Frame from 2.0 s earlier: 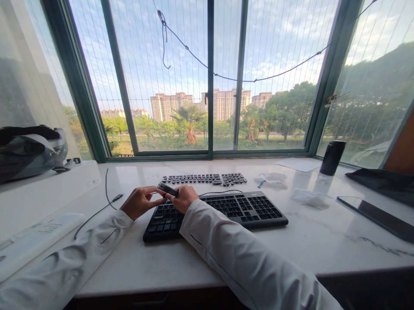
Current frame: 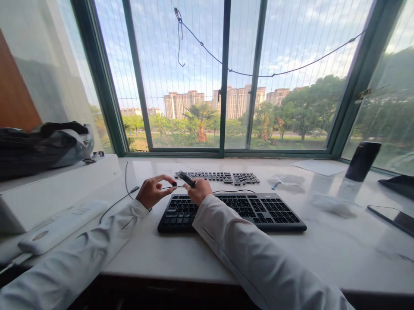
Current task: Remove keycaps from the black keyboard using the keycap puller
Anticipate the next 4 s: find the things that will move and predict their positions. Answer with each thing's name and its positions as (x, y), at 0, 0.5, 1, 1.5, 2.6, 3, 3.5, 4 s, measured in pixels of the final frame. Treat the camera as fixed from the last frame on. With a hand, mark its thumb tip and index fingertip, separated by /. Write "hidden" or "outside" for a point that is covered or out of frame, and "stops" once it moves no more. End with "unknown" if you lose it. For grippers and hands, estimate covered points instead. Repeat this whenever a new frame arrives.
black keycap puller: (188, 181) (181, 192) (168, 206) (159, 215) (157, 210) (172, 192) (199, 175) (189, 176)
left hand: (176, 188)/(172, 184) (173, 184)/(174, 181) (170, 184)/(171, 182) (168, 184)/(170, 181) (181, 180)/(180, 178) (177, 185)/(175, 186) (170, 212)/(172, 206) (170, 213)/(173, 207)
right hand: (183, 185)/(184, 188) (187, 194)/(184, 189) (178, 207)/(174, 199) (170, 215)/(169, 205) (168, 209)/(170, 201) (175, 188)/(177, 191) (186, 170)/(188, 185) (176, 177)/(179, 185)

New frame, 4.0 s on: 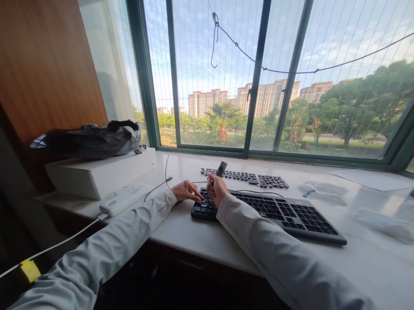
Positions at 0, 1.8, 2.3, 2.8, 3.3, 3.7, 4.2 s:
black keycap puller: (220, 172) (202, 180) (192, 185) (215, 169) (203, 182) (204, 181) (184, 197)
small black keycap: hidden hidden hidden (198, 185) (194, 180) (196, 183) (193, 178)
left hand: (201, 203)/(203, 199) (200, 199)/(201, 194) (197, 195)/(196, 197) (200, 185)/(197, 186) (198, 181)/(197, 181) (200, 187)/(197, 182) (195, 179)/(195, 177)
right hand: (208, 172)/(211, 179) (192, 178)/(193, 191) (185, 183)/(188, 196) (206, 168)/(204, 181) (202, 185)/(202, 181) (203, 183)/(204, 180) (190, 195)/(192, 192)

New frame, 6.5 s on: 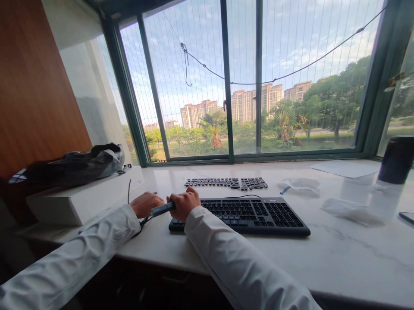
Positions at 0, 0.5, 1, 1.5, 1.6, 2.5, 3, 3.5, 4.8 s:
black keycap puller: (165, 208) (216, 170) (262, 175) (257, 182) (257, 183) (250, 187) (243, 187) (243, 192) (244, 185)
left hand: (166, 207)/(161, 211) (171, 210)/(166, 211) (196, 211)/(186, 216) (227, 218)/(224, 218) (235, 216)/(232, 213) (235, 216)/(237, 214) (234, 215)/(235, 214) (237, 216)/(233, 213) (229, 195)/(228, 196)
right hand: (170, 200)/(173, 204) (206, 171)/(209, 185) (247, 174)/(254, 186) (245, 175)/(250, 191) (244, 175)/(250, 193) (236, 186)/(245, 197) (230, 186)/(240, 201) (230, 189)/(239, 207) (233, 190)/(235, 196)

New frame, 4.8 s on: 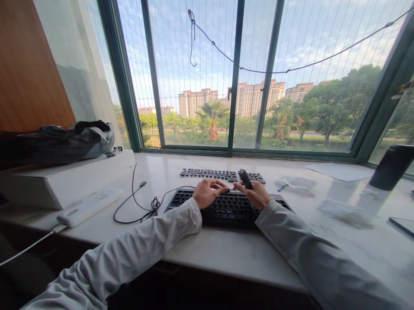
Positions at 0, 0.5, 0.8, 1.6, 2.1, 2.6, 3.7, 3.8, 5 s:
black keycap puller: (246, 180) (242, 184) (241, 184) (251, 176) (250, 178) (249, 178) (255, 175) (259, 174) (241, 181)
small black keycap: (228, 190) (228, 190) (227, 191) (222, 173) hidden hidden hidden hidden hidden
left hand: (229, 189)/(227, 189) (230, 194)/(229, 188) (230, 194)/(229, 191) (224, 174)/(224, 174) (225, 181)/(226, 181) (226, 180)/(225, 180) (231, 195)/(225, 196) (230, 203)/(226, 202) (226, 210)/(228, 207)
right hand: (234, 184)/(235, 190) (231, 191)/(231, 192) (234, 188)/(233, 191) (256, 181)/(253, 179) (257, 181)/(253, 178) (256, 182)/(252, 180) (246, 174)/(243, 182) (245, 173)/(242, 182) (228, 182)/(234, 190)

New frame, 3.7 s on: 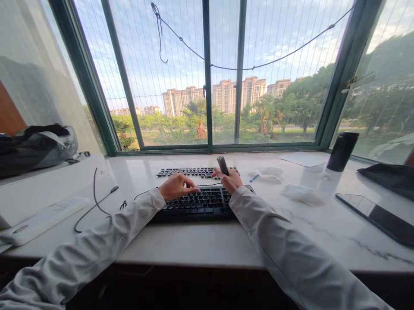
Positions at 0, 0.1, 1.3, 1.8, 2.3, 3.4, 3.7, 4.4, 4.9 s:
black keycap puller: (224, 169) (225, 167) (209, 175) (210, 175) (210, 175) (205, 176) stops
left hand: (201, 191)/(197, 192) (199, 198)/(198, 197) (196, 205)/(199, 202) stops
right hand: (214, 169)/(213, 176) (212, 167)/(211, 176) (196, 178)/(203, 185) (198, 172)/(205, 188) (197, 172)/(204, 187) (191, 175)/(200, 187) (191, 172)/(201, 185) (195, 173)/(203, 186) (192, 173)/(200, 189)

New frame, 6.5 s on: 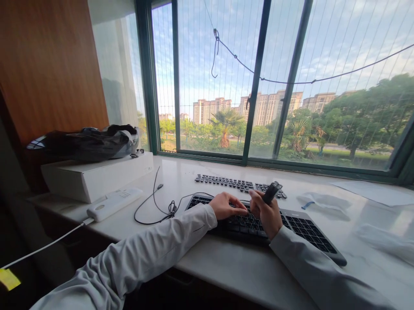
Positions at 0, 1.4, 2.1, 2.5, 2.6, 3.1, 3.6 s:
black keycap puller: (270, 195) (257, 191) (265, 192) stops
small black keycap: hidden (241, 196) (235, 187) hidden hidden hidden hidden
left hand: (248, 213)/(245, 210) (240, 198)/(243, 195) (237, 189)/(236, 188) (238, 190)/(238, 188) (238, 189)/(238, 188) (239, 190)/(238, 189) (245, 189)/(243, 188)
right hand: (249, 191)/(256, 208) (253, 194)/(252, 198) (272, 198)/(271, 197) (272, 198)/(271, 197) (272, 198)/(270, 197) (271, 199)/(269, 197) (272, 195)/(269, 195)

